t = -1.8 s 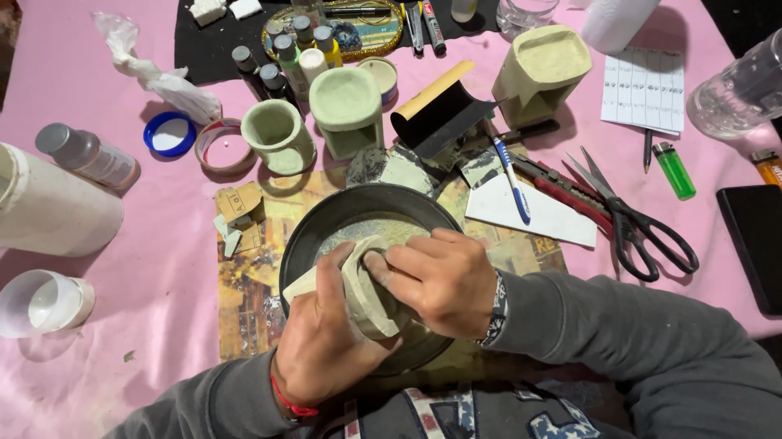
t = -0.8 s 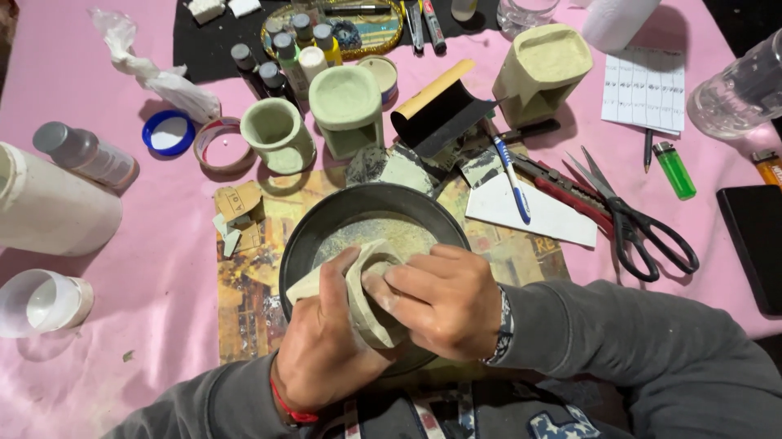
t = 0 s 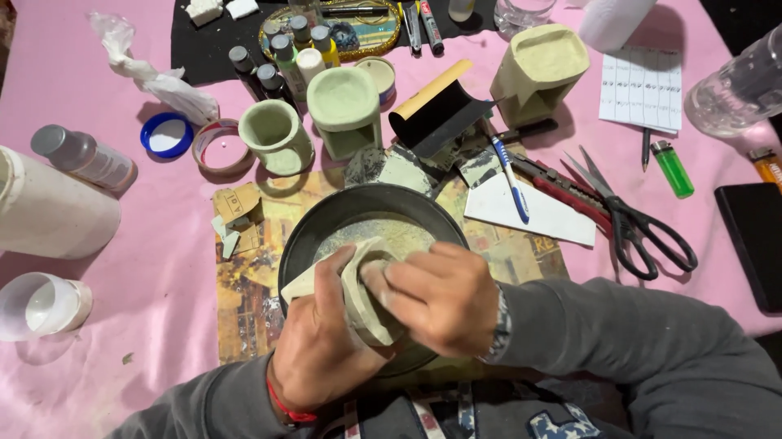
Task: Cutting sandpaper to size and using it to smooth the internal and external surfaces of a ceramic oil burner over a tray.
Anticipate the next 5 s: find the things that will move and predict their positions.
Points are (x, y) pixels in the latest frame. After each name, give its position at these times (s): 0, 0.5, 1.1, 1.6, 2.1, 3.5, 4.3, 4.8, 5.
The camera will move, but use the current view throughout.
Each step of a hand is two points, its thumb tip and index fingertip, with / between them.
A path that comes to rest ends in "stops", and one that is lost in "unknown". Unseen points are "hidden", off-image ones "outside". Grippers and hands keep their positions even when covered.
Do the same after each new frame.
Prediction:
right hand: (395, 305)/(371, 270) (398, 301)/(367, 261) (397, 292)/(366, 257) (392, 302)/(361, 283) (397, 298)/(365, 269) (387, 287)/(366, 254) (389, 287)/(365, 271) (398, 309)/(367, 284) (387, 280)/(364, 253)

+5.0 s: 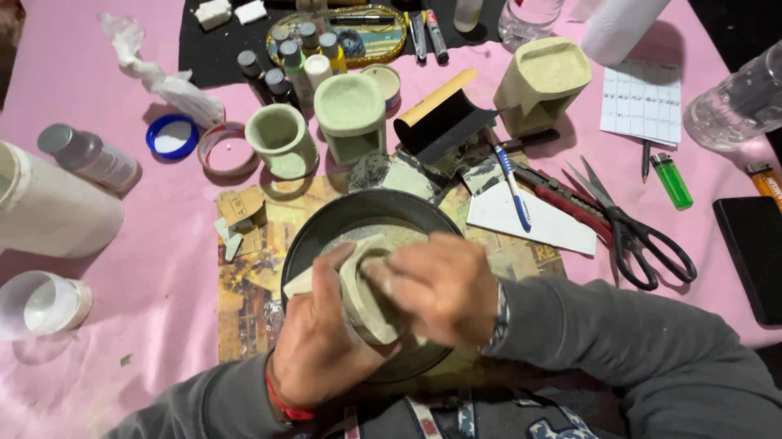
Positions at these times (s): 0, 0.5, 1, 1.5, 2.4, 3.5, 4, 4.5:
pale square ceramic oil burner: (356, 289) (361, 277) (345, 259) (345, 259) (354, 276) (381, 295) (360, 303) (331, 240)
small black sandpaper piece with tan backing: hidden (437, 233) (431, 252) (422, 257) (418, 258) (414, 247) (425, 231) (416, 245)
left hand: (392, 330)/(347, 239) (391, 323)/(340, 226) (378, 297)/(336, 220) (350, 322)/(360, 231) (425, 332)/(369, 245) (408, 341)/(379, 246) (376, 346)/(351, 250) (344, 285)/(377, 235)
right hand: (392, 285)/(370, 258) (417, 235)/(407, 217) (408, 210)/(379, 227) (403, 205)/(367, 225) (389, 244)/(362, 239) (395, 234)/(361, 235) (405, 279)/(416, 217) (406, 240)/(410, 230)

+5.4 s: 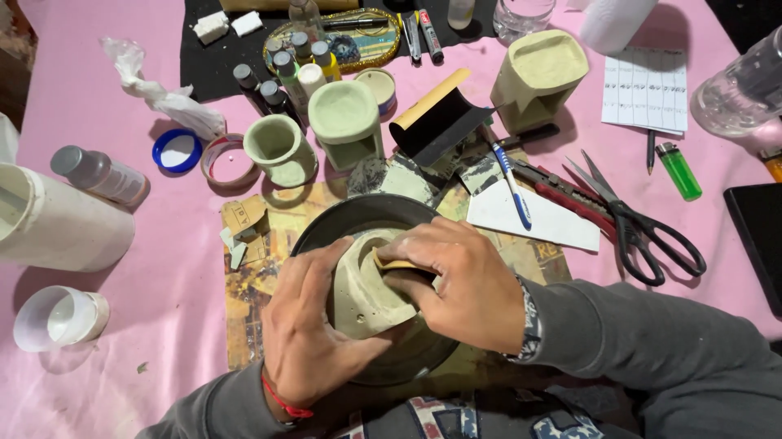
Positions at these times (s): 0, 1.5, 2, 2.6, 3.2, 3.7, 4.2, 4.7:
small black sandpaper piece with tan backing: (402, 265) (388, 281) (382, 276) (380, 292) (377, 296) (376, 295) (375, 277) (378, 271)
left hand: (382, 335)/(347, 241) (378, 338)/(340, 250) (377, 343)/(339, 252) (376, 344)/(339, 249) (386, 343)/(344, 255) (387, 342)/(346, 254) (387, 344)/(346, 249) (385, 351)/(352, 255)
right hand: (403, 284)/(386, 257) (407, 287)/(372, 267) (394, 283)/(371, 266) (407, 297)/(367, 277) (409, 312)/(359, 303) (417, 304)/(363, 292) (383, 300)/(363, 277) (401, 291)/(363, 273)

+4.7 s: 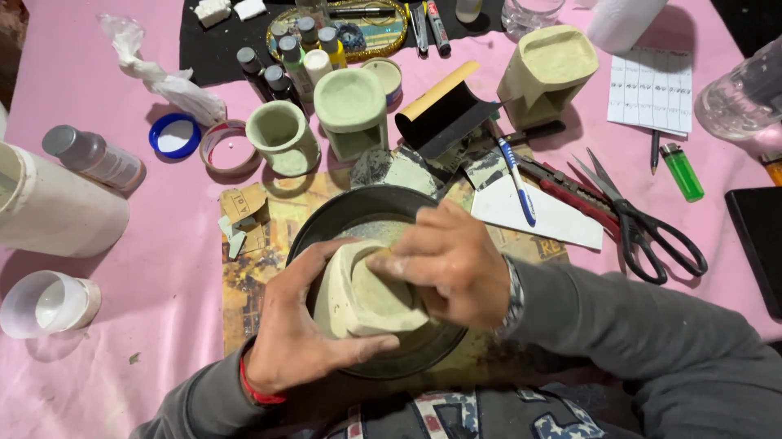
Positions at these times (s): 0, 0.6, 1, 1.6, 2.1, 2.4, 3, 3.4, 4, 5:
pale square ceramic oil burner: (365, 290) (371, 299) (372, 305) (364, 294) (370, 286) (368, 288) (364, 284) (368, 284) (368, 290) (357, 303)
small black sandpaper piece with tan backing: (386, 260) (385, 264) (392, 257) (387, 295) (395, 274) (389, 288) (380, 290) (388, 259) (381, 267) (431, 229)
left hand: (392, 341)/(360, 243) (394, 348)/(365, 245) (391, 361)/(370, 255) (395, 341)/(359, 242) (385, 324)/(351, 237) (379, 335)/(344, 240) (380, 326)/(342, 238) (380, 330)/(346, 241) (380, 333)/(349, 241) (326, 258)/(364, 250)
right hand: (409, 281)/(372, 261) (402, 291)/(372, 267) (411, 297)/(368, 277) (419, 293)/(378, 295) (400, 279)/(386, 262) (402, 286)/(381, 272) (406, 289)/(371, 279) (400, 283)/(377, 258) (397, 289)/(373, 271) (417, 197)/(395, 212)

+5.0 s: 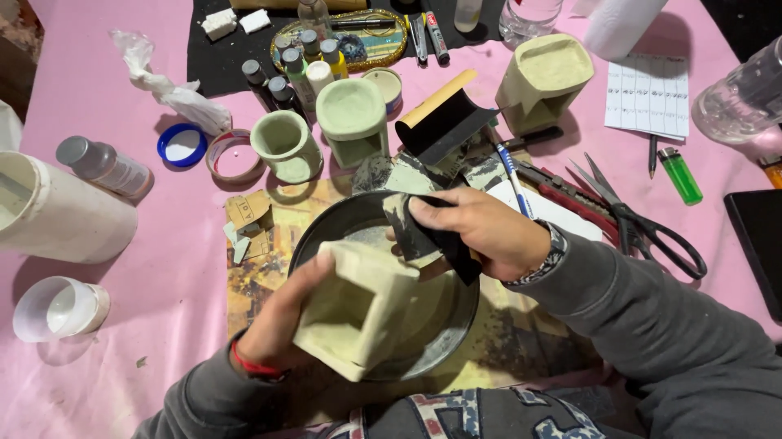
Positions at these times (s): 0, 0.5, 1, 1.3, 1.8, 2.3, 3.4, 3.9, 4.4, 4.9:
pale square ceramic oil burner: (357, 307) (352, 290) (373, 275) (367, 279) (374, 290) (365, 291) (375, 305) (374, 306) stops
small black sandpaper piece with tan backing: (429, 234) (436, 221) (413, 227) (405, 228) (406, 222) (387, 311) (400, 297) (403, 308) (403, 316) (400, 332)
left hand: (327, 263)/(364, 255) (317, 242)/(376, 255) (357, 279)/(359, 241) (353, 337)/(363, 231) (394, 354)/(361, 237) (401, 334)/(358, 241) (396, 366)/(368, 250) (394, 369)/(369, 253) (398, 377)/(372, 254) (397, 376)/(373, 256)
right hand: (415, 203)/(394, 218) (425, 190)/(403, 196) (396, 254)/(381, 224) (397, 282)/(369, 214) (407, 246)/(392, 225) (413, 293)/(371, 288) (399, 282)/(373, 295) (403, 296)/(373, 305) (396, 311)/(368, 308) (394, 325)/(369, 319)

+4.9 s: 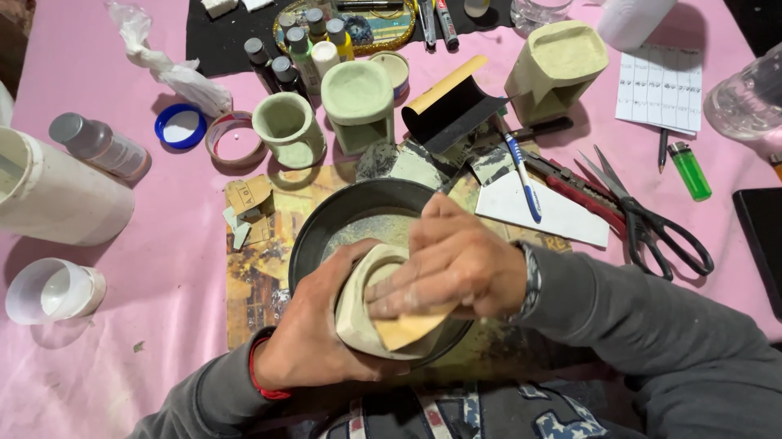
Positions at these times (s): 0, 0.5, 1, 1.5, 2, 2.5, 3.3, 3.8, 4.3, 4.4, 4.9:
pale square ceramic oil burner: (382, 301) (383, 300) (382, 298) (360, 277) (372, 280) (379, 292) (378, 287) (372, 289) (375, 288) (370, 284) (375, 290)
small black sandpaper piece with tan backing: (409, 322) (405, 316) (411, 293) (424, 295) (401, 281) (409, 286) (416, 281) (421, 318) (411, 310) (427, 309) (418, 325)
left hand: (403, 366)/(381, 245) (401, 364)/(381, 242) (399, 365)/(379, 241) (388, 335)/(351, 223) (398, 323)/(359, 227) (399, 337)/(372, 234) (400, 345)/(373, 234) (395, 340)/(369, 235) (396, 345)/(371, 236) (392, 343)/(368, 230) (399, 349)/(374, 238)
right hand: (403, 314)/(378, 309) (401, 298)/(386, 297) (406, 280)/(382, 276) (430, 277)/(394, 279) (400, 283)/(376, 277) (400, 284)/(379, 280) (408, 281)/(389, 280) (412, 304)/(385, 301) (403, 295)/(381, 294) (417, 307)/(392, 304) (407, 312)/(382, 306)

